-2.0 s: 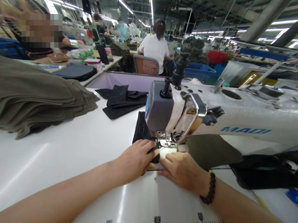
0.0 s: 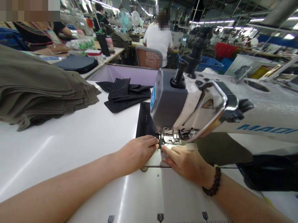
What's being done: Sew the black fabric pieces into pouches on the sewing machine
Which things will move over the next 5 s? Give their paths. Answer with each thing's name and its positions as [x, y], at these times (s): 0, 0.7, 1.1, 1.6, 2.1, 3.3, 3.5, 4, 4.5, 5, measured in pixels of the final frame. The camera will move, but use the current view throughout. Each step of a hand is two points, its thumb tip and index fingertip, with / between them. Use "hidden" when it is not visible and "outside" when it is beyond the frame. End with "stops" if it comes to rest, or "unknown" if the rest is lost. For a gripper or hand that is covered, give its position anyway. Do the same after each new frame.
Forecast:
black fabric pouch: [147, 125] [146, 119] [145, 121] [145, 121] [127, 153] [129, 132] [128, 132] [117, 159] [117, 191] [117, 194]
left hand: [156, 152]/[158, 150] [157, 144]/[155, 148] [157, 147]/[157, 146] [156, 149]/[157, 143] [154, 169]/[157, 170] [152, 147]/[160, 142] [151, 146]/[159, 141] [142, 178]/[152, 172] [138, 160]/[139, 161] [144, 168]/[144, 170]
right hand: [163, 158]/[162, 149] [163, 157]/[161, 146] [163, 156]/[162, 147] [164, 157]/[162, 149] [163, 174]/[164, 167] [164, 159]/[161, 147] [164, 158]/[161, 147] [166, 156]/[162, 157] [159, 163]/[160, 166] [158, 160]/[158, 161]

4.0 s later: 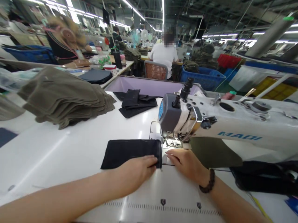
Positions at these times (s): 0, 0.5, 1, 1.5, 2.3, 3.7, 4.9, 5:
black fabric pouch: [132, 154] [133, 175] [133, 176] [131, 178] [129, 175] [142, 107] stops
black and olive fabric piece: [213, 152] [213, 152] [213, 152] [213, 152] [213, 152] [210, 152] [235, 196] outside
left hand: [149, 170]/[157, 166] [146, 156]/[147, 158] [151, 163]/[151, 164] [148, 165]/[147, 163] [132, 160]/[130, 161] [134, 170]/[142, 169] [139, 175]/[148, 166] [156, 196]/[172, 187]
right hand: [169, 154]/[166, 156] [163, 160]/[164, 162] [162, 157]/[163, 159] [161, 165]/[163, 167] [162, 159]/[164, 163] [205, 156]/[203, 161] [230, 204]/[233, 210] outside

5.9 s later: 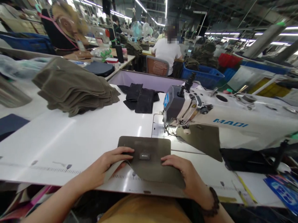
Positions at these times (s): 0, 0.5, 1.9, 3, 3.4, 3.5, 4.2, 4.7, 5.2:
black and olive fabric piece: [147, 162] [145, 147] [146, 146] [144, 149] [144, 149] [143, 149] [146, 148] [145, 150] [154, 134]
left hand: [125, 161]/[133, 160] [124, 155]/[132, 143] [124, 154]/[129, 143] [123, 152]/[128, 144] [123, 149]/[128, 144] [124, 148]/[128, 145] [146, 153]/[145, 148] [137, 152]/[134, 135] [151, 139]/[153, 130]
right hand: [170, 174]/[162, 167] [169, 159]/[167, 149] [169, 155]/[166, 151] [169, 158]/[169, 154] [169, 158]/[169, 154] [168, 156]/[169, 154] [151, 156]/[149, 146] [148, 160]/[149, 145] [157, 156]/[156, 148]

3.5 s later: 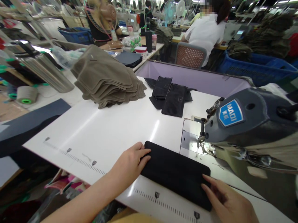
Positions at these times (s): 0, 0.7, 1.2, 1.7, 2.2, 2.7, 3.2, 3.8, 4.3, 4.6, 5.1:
black and olive fabric piece: [176, 173] [173, 167] [171, 168] [182, 149] [189, 139] [190, 136] [191, 134] [191, 133] [189, 123] [189, 122] [177, 126]
left hand: [148, 156]/[152, 152] [174, 171]/[172, 162] [162, 166]/[160, 142] [180, 152]/[183, 140] [194, 150]/[196, 140] [195, 146]/[193, 141] [194, 144]/[193, 140] [198, 159]/[195, 158] [196, 147]/[195, 148] [195, 147]/[195, 147] [196, 152]/[192, 148]
right hand: [204, 184]/[202, 178] [181, 178]/[179, 162] [176, 181]/[178, 160] [189, 181]/[188, 168] [204, 168]/[199, 160] [202, 165]/[199, 156] [202, 163]/[200, 155] [203, 166]/[200, 160] [202, 158]/[200, 150] stops

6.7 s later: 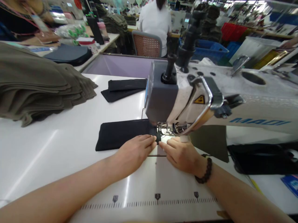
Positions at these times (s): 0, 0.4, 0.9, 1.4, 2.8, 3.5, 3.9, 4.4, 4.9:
black and olive fabric piece: [128, 134] [128, 125] [128, 120] [107, 165] [146, 126] [147, 125] [145, 123] [144, 114] [144, 113]
left hand: [151, 150]/[157, 145] [152, 136]/[156, 135] [148, 131]/[151, 128] [101, 182]/[129, 167] [153, 144]/[155, 135] [153, 141]/[154, 136] [154, 151]/[154, 151] [154, 138]/[154, 140] [155, 139]/[154, 138]
right hand: [166, 148]/[161, 147] [168, 144]/[160, 139] [169, 145]/[160, 140] [169, 146]/[161, 143] [166, 146]/[159, 142] [166, 145]/[158, 141] [166, 149]/[160, 148] [167, 142]/[159, 136] [168, 142]/[160, 137]

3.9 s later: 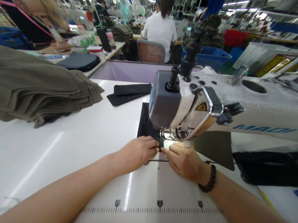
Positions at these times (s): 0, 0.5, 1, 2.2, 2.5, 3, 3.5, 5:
black and olive fabric piece: [149, 127] [147, 118] [148, 117] [132, 140] [132, 131] [133, 125] [127, 108] [127, 108]
black and olive fabric piece: [214, 147] [214, 147] [214, 147] [214, 147] [214, 147] [214, 147] [198, 162] [132, 180]
left hand: [157, 156]/[156, 155] [157, 143]/[157, 144] [158, 143]/[157, 143] [154, 156]/[160, 150] [155, 144]/[159, 142] [154, 136]/[159, 137] [149, 149]/[157, 140] [102, 180]/[107, 158]
right hand: [168, 154]/[163, 153] [170, 147]/[162, 141] [171, 147]/[163, 142] [169, 155]/[165, 155] [175, 143]/[179, 147] [196, 133]/[192, 133] [212, 184]/[222, 198] [169, 180]/[169, 164]

